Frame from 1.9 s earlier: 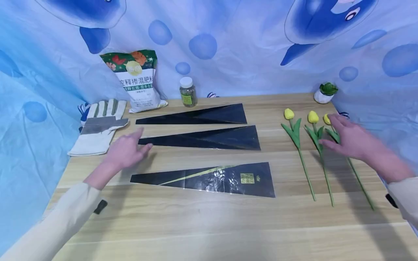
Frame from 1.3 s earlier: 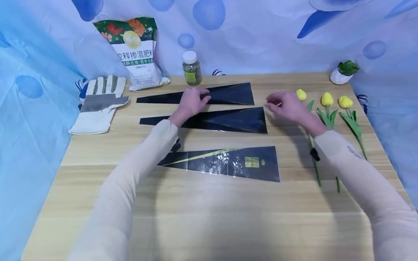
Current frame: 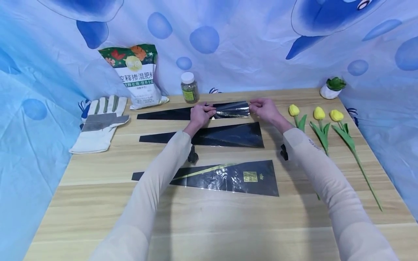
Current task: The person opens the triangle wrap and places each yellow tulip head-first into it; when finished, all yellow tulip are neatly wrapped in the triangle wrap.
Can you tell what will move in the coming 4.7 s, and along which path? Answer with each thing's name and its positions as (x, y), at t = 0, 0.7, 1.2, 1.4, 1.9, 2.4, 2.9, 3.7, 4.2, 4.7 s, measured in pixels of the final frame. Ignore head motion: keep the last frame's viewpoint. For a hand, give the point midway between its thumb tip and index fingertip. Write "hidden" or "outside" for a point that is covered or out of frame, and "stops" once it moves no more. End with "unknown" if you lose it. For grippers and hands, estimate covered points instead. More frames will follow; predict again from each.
right hand: (247, 104) (245, 105) (245, 107) (247, 104) (243, 91) (243, 91) (241, 91) (242, 93) (242, 97) (246, 88)

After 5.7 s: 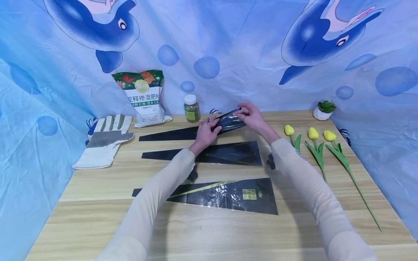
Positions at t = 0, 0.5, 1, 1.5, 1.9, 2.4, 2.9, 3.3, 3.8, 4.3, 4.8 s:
yellow tulip: (298, 152) (298, 152) (298, 152) (298, 152) (298, 152) (298, 152) (305, 161) (303, 161) (303, 156) (301, 140) (295, 131)
right hand: (234, 109) (236, 107) (283, 126) (305, 163) (303, 167) (301, 165) (300, 169) (298, 167) (298, 161) (296, 144) (289, 134)

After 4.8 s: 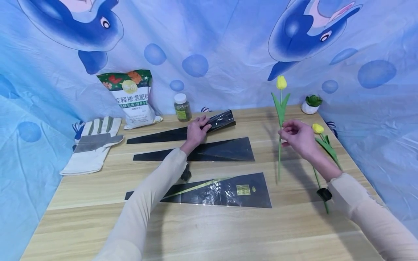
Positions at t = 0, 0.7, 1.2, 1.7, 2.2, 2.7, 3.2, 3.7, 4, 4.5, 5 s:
yellow tulip: (281, 125) (275, 112) (276, 103) (280, 94) (280, 92) (268, 101) (261, 107) (256, 111) (252, 115) (246, 119) (243, 119)
right hand: (279, 129) (272, 115) (271, 104) (274, 95) (275, 93) (262, 100) (257, 106) (252, 111) (248, 114) (242, 119) (239, 119)

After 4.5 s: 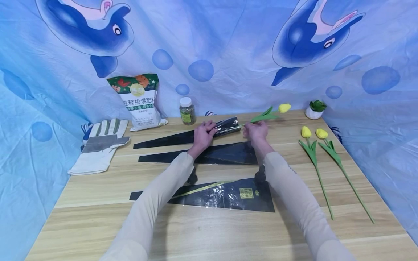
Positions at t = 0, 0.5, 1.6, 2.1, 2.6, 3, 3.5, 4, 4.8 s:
yellow tulip: (250, 123) (247, 123) (244, 125) (244, 127) (245, 126) (243, 127) (243, 127) (241, 127) (228, 130)
right hand: (245, 122) (243, 123) (241, 127) (249, 128) (268, 117) (264, 120) (265, 119) (263, 121) (250, 124)

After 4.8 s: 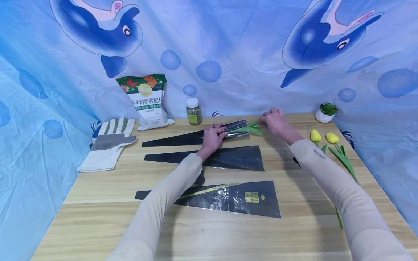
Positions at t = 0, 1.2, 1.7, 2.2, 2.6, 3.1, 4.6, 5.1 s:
yellow tulip: (235, 131) (226, 135) (224, 136) (218, 136) (213, 136) (209, 136) (208, 133) (208, 133)
left hand: (223, 129) (224, 131) (225, 131) (226, 131) (226, 130) (228, 129) (229, 151) (229, 154)
right hand: (258, 126) (257, 127) (255, 129) (250, 128) (247, 126) (244, 122) (264, 147) (265, 148)

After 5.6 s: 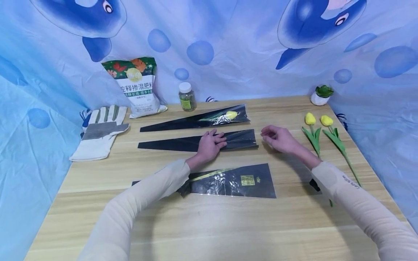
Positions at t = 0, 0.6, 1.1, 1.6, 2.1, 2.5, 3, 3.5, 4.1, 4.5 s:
yellow tulip: (318, 153) (318, 153) (318, 153) (318, 153) (318, 153) (320, 155) (322, 156) (318, 149) (315, 141) (315, 135)
right hand: (261, 135) (266, 132) (313, 143) (322, 159) (320, 159) (319, 159) (319, 160) (317, 153) (312, 142) (311, 137)

